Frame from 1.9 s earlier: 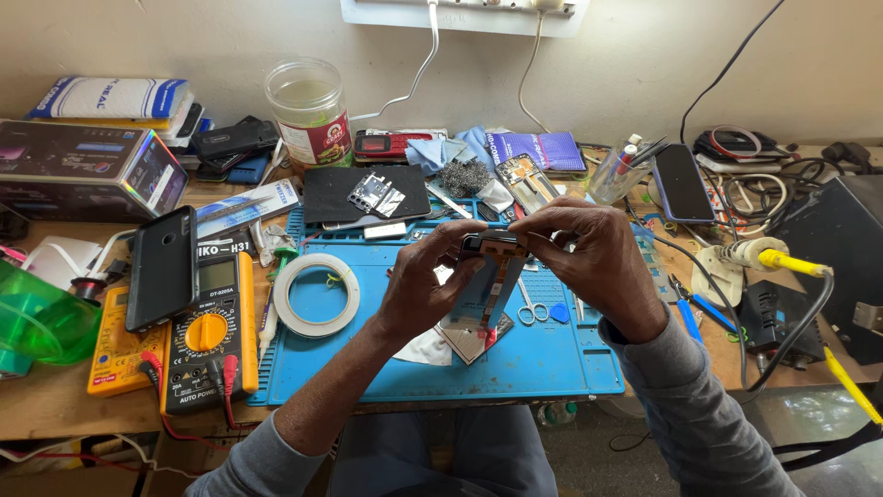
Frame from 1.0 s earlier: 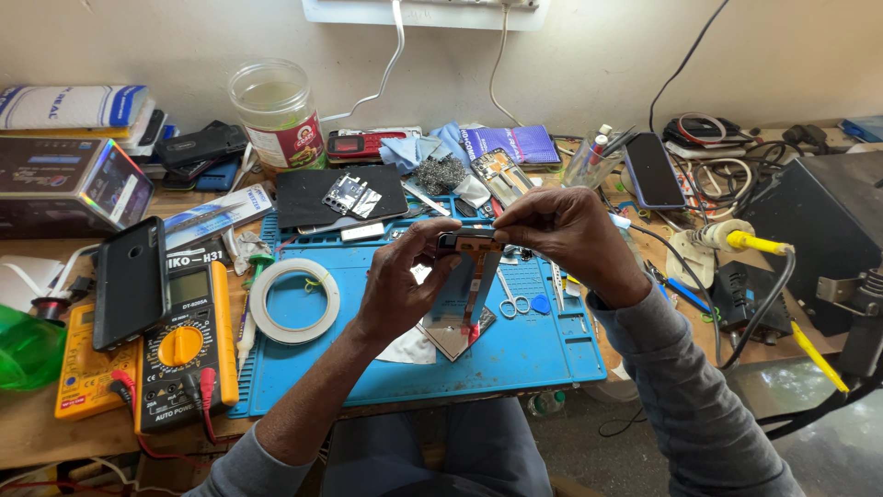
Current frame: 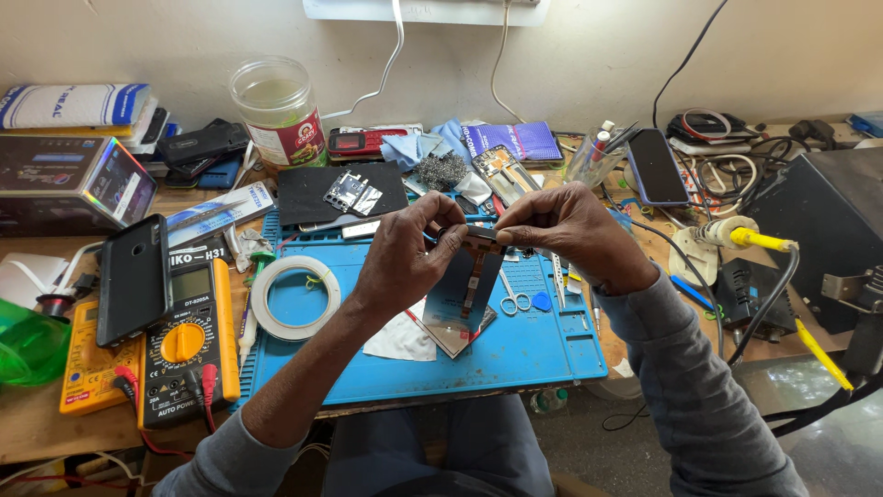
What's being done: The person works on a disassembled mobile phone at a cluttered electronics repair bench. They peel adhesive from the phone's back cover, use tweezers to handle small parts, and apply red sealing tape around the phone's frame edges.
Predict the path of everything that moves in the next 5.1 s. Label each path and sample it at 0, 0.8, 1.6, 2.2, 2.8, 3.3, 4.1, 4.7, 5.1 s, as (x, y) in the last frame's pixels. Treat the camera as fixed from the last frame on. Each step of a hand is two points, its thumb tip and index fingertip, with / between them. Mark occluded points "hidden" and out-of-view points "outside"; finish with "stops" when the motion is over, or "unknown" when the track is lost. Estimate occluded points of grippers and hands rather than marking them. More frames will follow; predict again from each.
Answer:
left hand: (465, 230)/(462, 225) (464, 231)/(461, 222) (463, 234)/(463, 229) (471, 251)/(471, 246) (474, 254)/(470, 249) (473, 252)/(469, 250) (474, 253)/(472, 249) stops

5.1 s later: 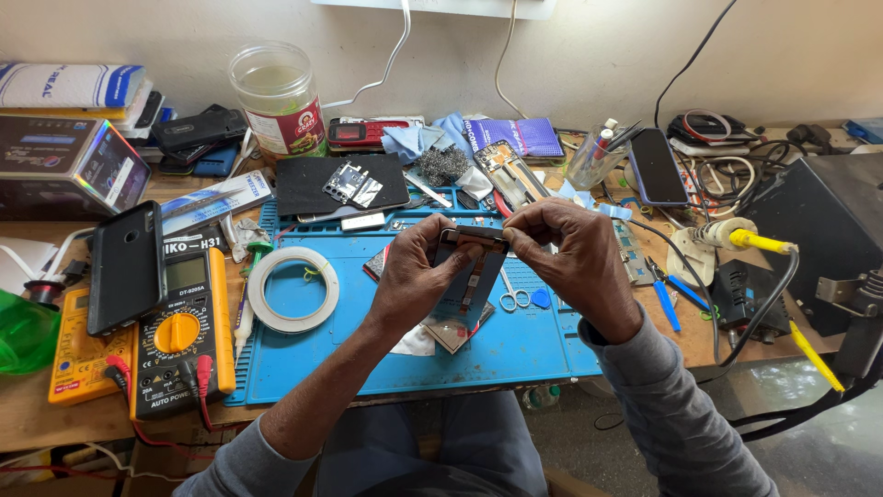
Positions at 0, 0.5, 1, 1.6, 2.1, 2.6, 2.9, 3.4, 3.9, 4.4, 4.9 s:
left hand: (476, 252)/(477, 242) (476, 253)/(475, 244) (476, 253)/(475, 244) (482, 238)/(479, 233) (482, 238)/(479, 231) (475, 244)/(476, 232) (472, 243)/(475, 232) (466, 234)/(473, 230) (461, 238)/(472, 227) (463, 240)/(467, 221) (464, 239)/(472, 238)
right hand: (510, 234)/(509, 226) (506, 238)/(509, 229) (505, 238)/(508, 229) (508, 242)/(508, 233) (500, 241)/(502, 234) (503, 242)/(506, 235) (499, 243)/(502, 229) (502, 238)/(506, 227) (505, 240)/(506, 229) (495, 248)/(489, 230) (496, 255)/(490, 236)

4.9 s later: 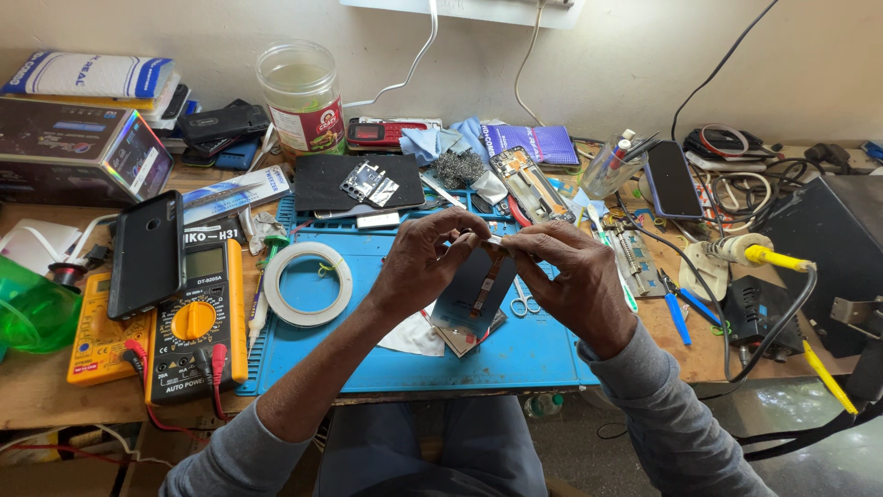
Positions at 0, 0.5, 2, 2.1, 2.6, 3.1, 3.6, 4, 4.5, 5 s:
phone display panel with orange flex cable: (476, 284) (469, 293) (452, 302) (451, 305) (451, 308) (455, 307) (455, 311) (451, 313) (446, 327) (449, 336)
left hand: (479, 240)/(487, 239) (482, 243)/(480, 234) (502, 259)/(502, 237) (502, 262)/(504, 243) (505, 266)/(507, 246) (507, 266)/(500, 245) (503, 268)/(499, 245) (502, 272)/(494, 249) (492, 275)/(491, 257) (487, 282)/(486, 263)
right hand: (511, 257)/(506, 238) (507, 265)/(504, 245) (522, 276)/(513, 284) (519, 282)/(513, 291) (520, 288)/(511, 296) (521, 294)/(519, 301) (537, 289)/(525, 282) (521, 300)/(508, 305) (509, 301)/(499, 306) (497, 293)/(500, 309)

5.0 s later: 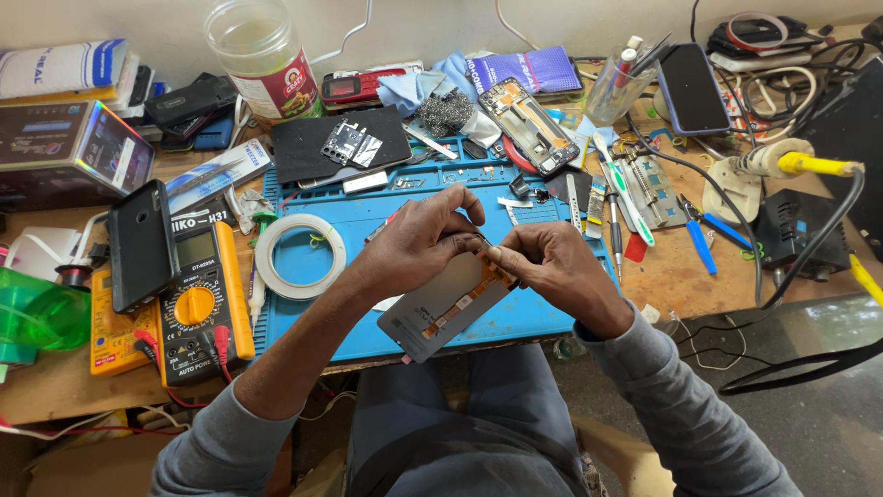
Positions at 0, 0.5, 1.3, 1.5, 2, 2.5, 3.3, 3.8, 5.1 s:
phone display panel with orange flex cable: (446, 301) (439, 303) (431, 304) (431, 306) (432, 303) (435, 306) (440, 307) (445, 302) (444, 213)
silver metal tweezers: (573, 203) (573, 203) (573, 203) (573, 203) (573, 203) (573, 203) (573, 203) (573, 203) (557, 211)
left hand: (479, 240)/(477, 221) (480, 252)/(478, 231) (480, 255)/(476, 241) (478, 256)/(476, 242) (479, 259)/(471, 241) (481, 260)/(475, 243) (481, 254)/(473, 237) (483, 261)/(476, 244) (425, 161)/(429, 148)
right hand: (492, 251)/(499, 267) (499, 262)/(505, 276) (494, 268)/(497, 275) (495, 265)/(497, 269) (497, 272)/(489, 278) (498, 278)/(493, 284) (501, 281)/(495, 279) (505, 280)/(498, 278) (567, 237)/(569, 203)

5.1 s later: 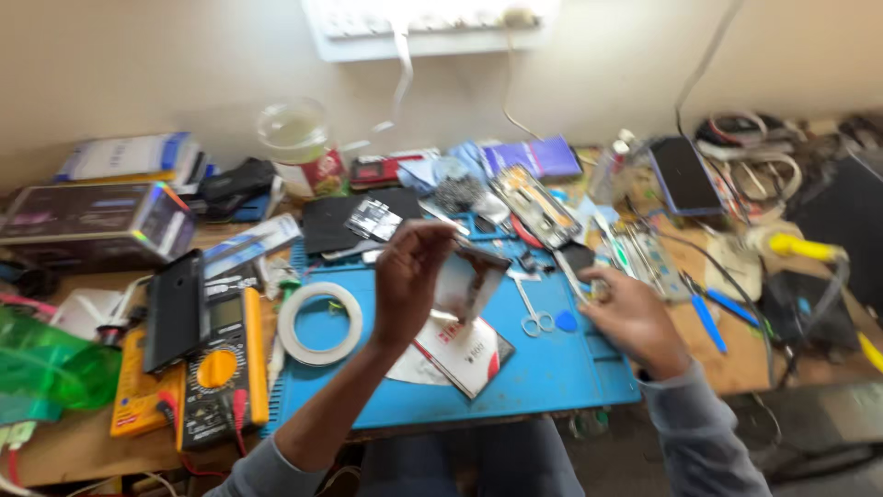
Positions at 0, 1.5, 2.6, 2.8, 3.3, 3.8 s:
phone display panel with orange flex cable: (466, 283) (471, 281) (478, 282) stops
silver metal tweezers: (573, 280) (552, 293) (552, 303) (550, 304) (551, 308) (546, 314)
left hand: (450, 235)/(453, 223) (475, 278)/(462, 265) stops
right hand: (583, 304)/(584, 271) (507, 288)/(509, 266) (504, 294)/(508, 271) stops

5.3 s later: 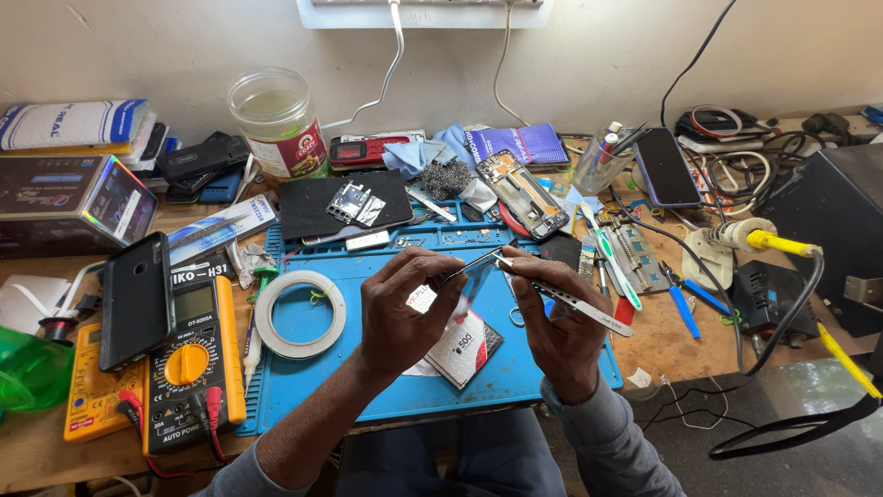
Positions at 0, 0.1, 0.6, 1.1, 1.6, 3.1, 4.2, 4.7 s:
phone display panel with orange flex cable: (473, 280) (473, 281) (473, 281) (475, 281) (460, 290) (468, 339) (467, 256) (456, 251)
silver metal tweezers: (568, 300) (568, 300) (575, 290) (577, 291) (584, 256) hidden hidden (544, 304)
left hand: (465, 280)/(461, 264) (465, 280)/(461, 264) (466, 280)/(462, 267) (466, 280)/(462, 267) (441, 254)/(439, 243) (467, 269)/(474, 279) (422, 304)/(427, 301) (426, 313)/(431, 303)
right hand: (513, 283)/(517, 264) (514, 282)/(517, 265) (527, 277)/(527, 259) (528, 277)/(530, 259) (556, 277)/(567, 297) (490, 272)/(491, 279) (475, 286)/(474, 260) (450, 321)/(462, 269)

